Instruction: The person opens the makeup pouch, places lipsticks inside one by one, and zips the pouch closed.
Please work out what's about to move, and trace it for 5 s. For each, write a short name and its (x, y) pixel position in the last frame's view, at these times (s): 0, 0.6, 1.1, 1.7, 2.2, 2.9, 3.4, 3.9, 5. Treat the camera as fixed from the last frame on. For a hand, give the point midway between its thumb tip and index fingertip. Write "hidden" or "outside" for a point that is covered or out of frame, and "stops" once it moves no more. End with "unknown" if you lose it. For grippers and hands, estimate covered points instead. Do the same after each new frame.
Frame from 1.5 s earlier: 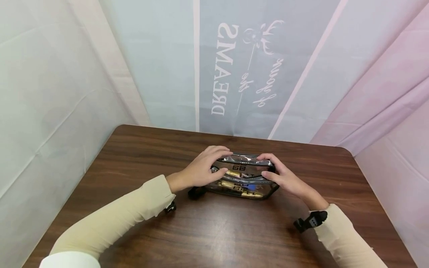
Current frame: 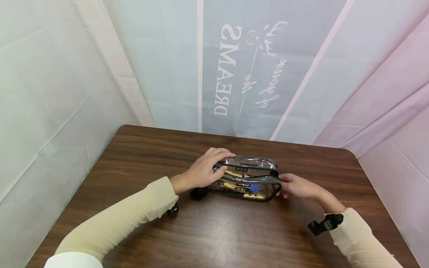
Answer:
right hand: (279, 186) (282, 186) (283, 189) (293, 184) (294, 181) (295, 175) (295, 174) (288, 173) (272, 168)

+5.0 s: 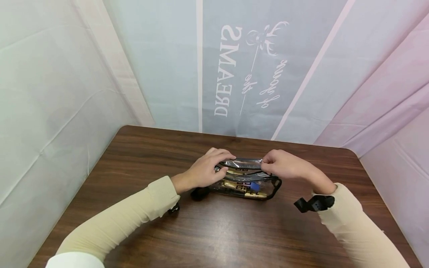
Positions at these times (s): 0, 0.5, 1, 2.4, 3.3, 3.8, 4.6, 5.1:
left hand: (234, 164) (236, 162) (236, 162) (236, 164) (236, 162) (236, 162) (238, 162) (244, 167)
right hand: (273, 169) (264, 167) (250, 165) (255, 162) (263, 165) stops

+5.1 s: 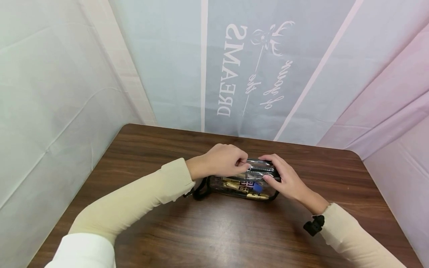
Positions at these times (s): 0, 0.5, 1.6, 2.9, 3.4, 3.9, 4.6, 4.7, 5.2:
left hand: (246, 168) (252, 170) (247, 165) (235, 157) (222, 153) (211, 153) (204, 160) (202, 161) (201, 167)

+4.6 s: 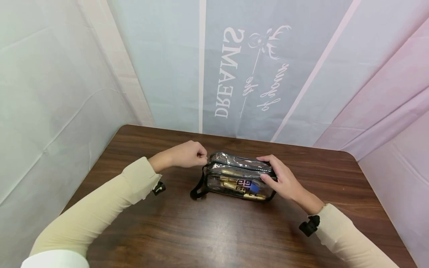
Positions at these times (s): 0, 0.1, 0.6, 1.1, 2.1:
left hand: (201, 160) (199, 162) (198, 168) (202, 172) (201, 170)

